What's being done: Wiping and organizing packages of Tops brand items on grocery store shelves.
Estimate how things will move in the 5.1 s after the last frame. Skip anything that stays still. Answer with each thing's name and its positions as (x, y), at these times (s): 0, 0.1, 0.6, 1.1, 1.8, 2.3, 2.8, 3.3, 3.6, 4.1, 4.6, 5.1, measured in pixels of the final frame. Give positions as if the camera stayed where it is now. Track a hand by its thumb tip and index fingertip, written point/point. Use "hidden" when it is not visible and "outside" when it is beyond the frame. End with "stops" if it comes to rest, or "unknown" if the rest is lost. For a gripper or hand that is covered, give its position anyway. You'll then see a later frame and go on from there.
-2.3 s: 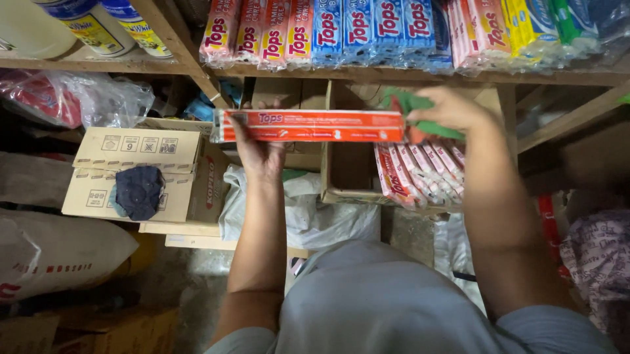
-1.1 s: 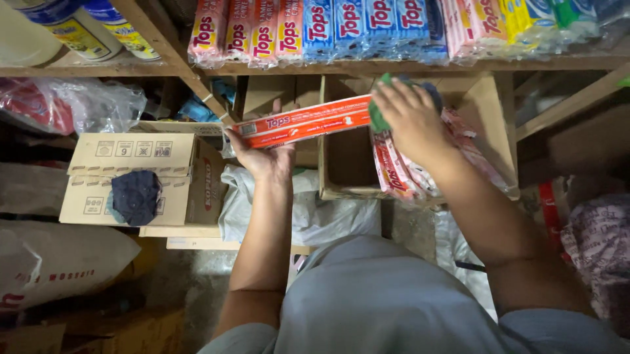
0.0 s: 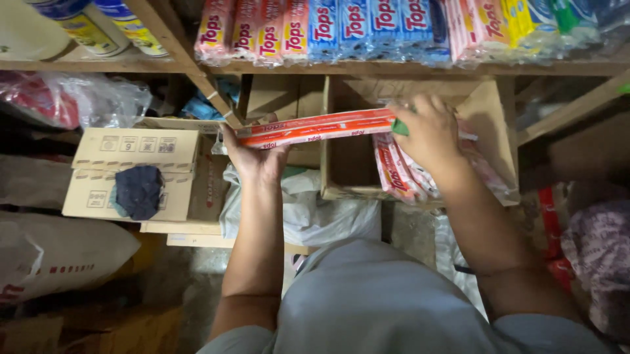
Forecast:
green and orange cleaning cloth: (401, 125) (390, 131) (329, 182) (263, 128) (255, 107) (404, 159) (416, 156) (267, 152) (249, 115) (248, 84) (254, 95) (247, 81)
red-pink Tops Family Care pack: (315, 128) (301, 128) (264, 75) (212, 19) (217, 12) (347, 107) (323, 147) (205, 52) (200, 4) outside stops
left hand: (220, 128)/(250, 113) (216, 119)/(248, 116) (287, 132)/(271, 104) (237, 115)/(234, 98) (221, 80)/(220, 71) (210, 71)/(232, 70) (241, 193)/(276, 176) (233, 101)/(238, 85) (226, 73)/(226, 61) (231, 66)/(223, 54) (229, 56)/(228, 49) (225, 57)/(225, 51)
right hand: (393, 136)/(391, 105) (388, 138)/(384, 118) (315, 158)/(308, 141) (250, 93)/(248, 90) (251, 72)/(254, 69) (445, 124)/(410, 119) (442, 92)/(425, 101) (248, 127)/(247, 112) (235, 84)/(234, 76) (231, 58)/(237, 33) (239, 61)/(242, 58) (237, 56)/(241, 59)

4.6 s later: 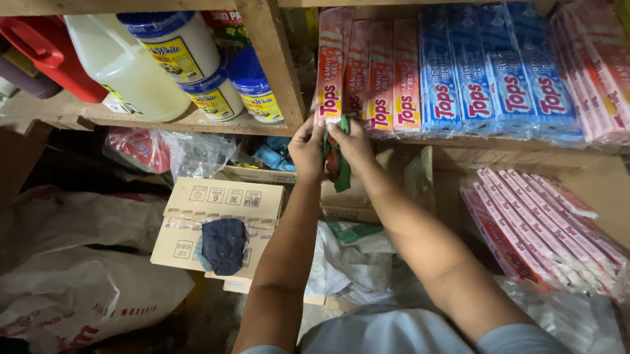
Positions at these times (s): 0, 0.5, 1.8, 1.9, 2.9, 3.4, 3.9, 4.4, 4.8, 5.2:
green and orange cleaning cloth: (338, 157) (336, 147) (342, 153) (342, 153) (340, 154) (348, 154) (413, 177) (516, 209) (600, 222) outside
red-pink Tops Family Care pack: (332, 67) (332, 70) (331, 71) (332, 70) (334, 71) (340, 86) stops
left hand: (320, 121)/(318, 114) (316, 122)/(315, 115) (318, 133)/(319, 128) (319, 132)/(322, 125) (323, 132)/(326, 130) (322, 139)/(325, 139) (390, 187)/(387, 185) (482, 204)/(483, 195) (607, 267)/(606, 224) (498, 219)/(474, 207)
right hand: (328, 126)/(329, 122) (332, 124)/(332, 125) (331, 120)/(328, 123) (333, 120)/(330, 122) (331, 117)/(330, 123) (348, 111)/(345, 124) (440, 170)/(418, 155) (551, 211)/(523, 187) (622, 222)/(580, 196) outside

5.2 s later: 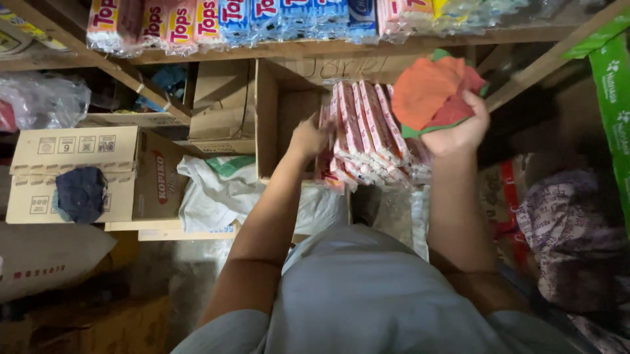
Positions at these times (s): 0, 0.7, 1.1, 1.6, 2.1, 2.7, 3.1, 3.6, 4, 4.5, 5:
green and orange cleaning cloth: (436, 93) (427, 106) (353, 92) (238, 142) (314, 87) (377, 74) (408, 51) (420, 39) (391, 48) (269, 106) (383, 43)
red-pink Tops Family Care pack: (329, 148) (320, 139) (286, 128) (297, 112) (290, 130) (339, 100) (342, 97) (332, 91) (322, 92) (320, 92) (320, 97)
left hand: (332, 121)/(319, 115) (325, 139)/(334, 145) (276, 125)/(296, 127) (247, 139)/(243, 117) (276, 161)/(298, 130) (289, 167)/(301, 114) (285, 156)/(276, 113) (244, 105)/(273, 95) (242, 99)/(273, 91) (236, 108)/(263, 95) (227, 106)/(268, 98)
right hand: (465, 90)/(440, 60) (459, 103)/(435, 70) (361, 107)/(350, 86) (241, 183)/(225, 128) (303, 132)/(305, 70) (431, 43)/(396, 34) (424, 52)/(422, 34) (426, 53)/(437, 29) (372, 56)/(385, 40) (247, 145)/(233, 108) (370, 62)/(378, 30)

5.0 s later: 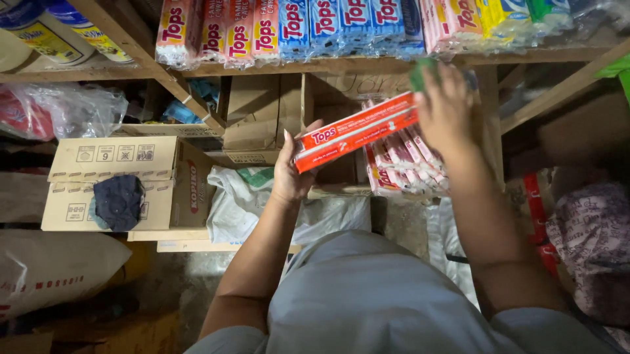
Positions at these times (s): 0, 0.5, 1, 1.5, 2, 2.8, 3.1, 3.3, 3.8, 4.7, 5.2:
green and orange cleaning cloth: (433, 77) (458, 95) (388, 158) (284, 155) (256, 81) (265, 108) (267, 108) (268, 114) (343, 106) (492, 116) (482, 114)
red-pink Tops Family Care pack: (374, 126) (381, 129) (320, 100) (249, 77) (216, 15) (219, 8) (218, 9) (218, 21) stops
red-pink Tops Family Care pack: hidden hidden hidden hidden hidden hidden hidden hidden hidden (380, 156) (348, 146)
left hand: (283, 132)/(318, 125) (322, 151)/(329, 130) (296, 175)/(301, 157) (259, 156)/(252, 119) (230, 85)/(212, 69) (230, 79)/(208, 61) (234, 86)/(207, 57) (235, 88)/(200, 58) (291, 116)/(271, 88) (380, 149)/(398, 152) (352, 146)/(357, 137)
right hand: (419, 93)/(427, 64) (478, 83)/(469, 81) (395, 121)/(382, 122) (268, 110)/(260, 109) (225, 40)/(220, 34) (237, 75)/(236, 41) (236, 71)/(237, 39) (232, 77)/(235, 44) (382, 81)/(356, 72) (519, 108)/(508, 106) (516, 103)/(493, 85)

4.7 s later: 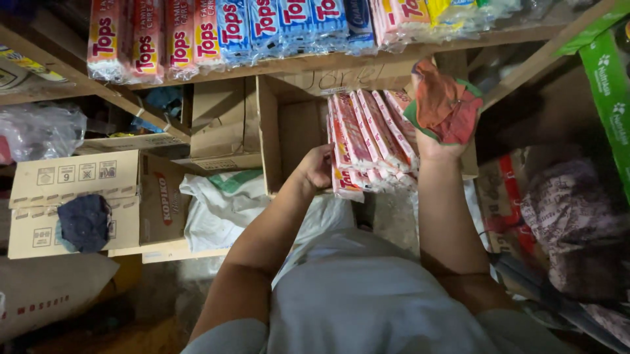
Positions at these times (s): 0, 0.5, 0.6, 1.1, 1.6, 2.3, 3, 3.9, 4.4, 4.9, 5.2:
green and orange cleaning cloth: (443, 103) (429, 103) (419, 103) (261, 179) (286, 150) (426, 63) (427, 60) (380, 77) (282, 138) (270, 100) (385, 33)
red-pink Tops Family Care pack: (340, 152) (306, 145) (298, 143) (304, 135) (325, 140) (322, 142) (349, 126) (339, 120) (327, 115) (318, 101) (312, 91)
left hand: (339, 145)/(358, 147) (309, 145)/(315, 134) (296, 147)/(300, 130) (272, 168)/(267, 135) (277, 154)/(292, 149) (276, 177)/(308, 148) (286, 178)/(289, 141) (253, 128)/(287, 112) (246, 132)/(274, 111) (265, 124)/(284, 118) (273, 134)/(291, 131)
right hand: (469, 93)/(457, 92) (460, 89)/(436, 72) (452, 87)/(427, 68) (262, 205)/(249, 163) (283, 176)/(276, 130) (451, 46)/(431, 38) (429, 56)/(425, 32) (367, 89)/(377, 56) (258, 172)/(269, 110) (275, 114)/(265, 104) (373, 41)/(400, 17)

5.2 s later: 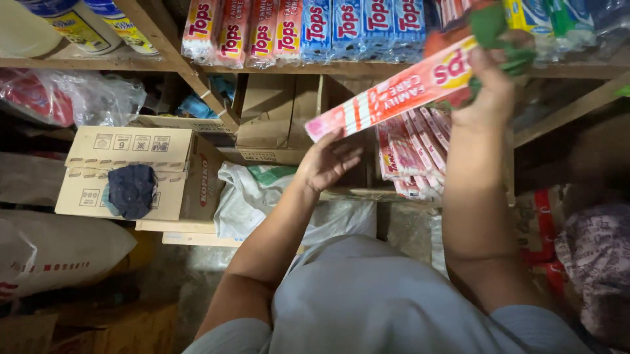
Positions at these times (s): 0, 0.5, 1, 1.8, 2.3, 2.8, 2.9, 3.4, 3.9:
green and orange cleaning cloth: (482, 51) (448, 99) (433, 104) (433, 101) (439, 108) (315, 187) (305, 181) (267, 80) (272, 60)
red-pink Tops Family Care pack: (394, 95) (363, 117) (336, 122) (337, 121) (323, 123) (273, 108) (260, 104) (229, 14) outside
left hand: (334, 132)/(347, 132) (329, 120)/(338, 102) (315, 126)/(317, 104) (316, 123)/(319, 101) (298, 112)/(307, 99) (280, 73)/(281, 72) (273, 73)/(272, 67) (234, 79)/(213, 57) (240, 72)/(196, 43)
right hand: (469, 57)/(502, 38) (444, 91)/(466, 82) (482, 92)/(443, 71) (438, 94)/(438, 78) (460, 92)/(451, 89) (299, 184)/(300, 155) (289, 175)/(289, 156) (252, 57)/(267, 30) (249, 51)/(261, 20)

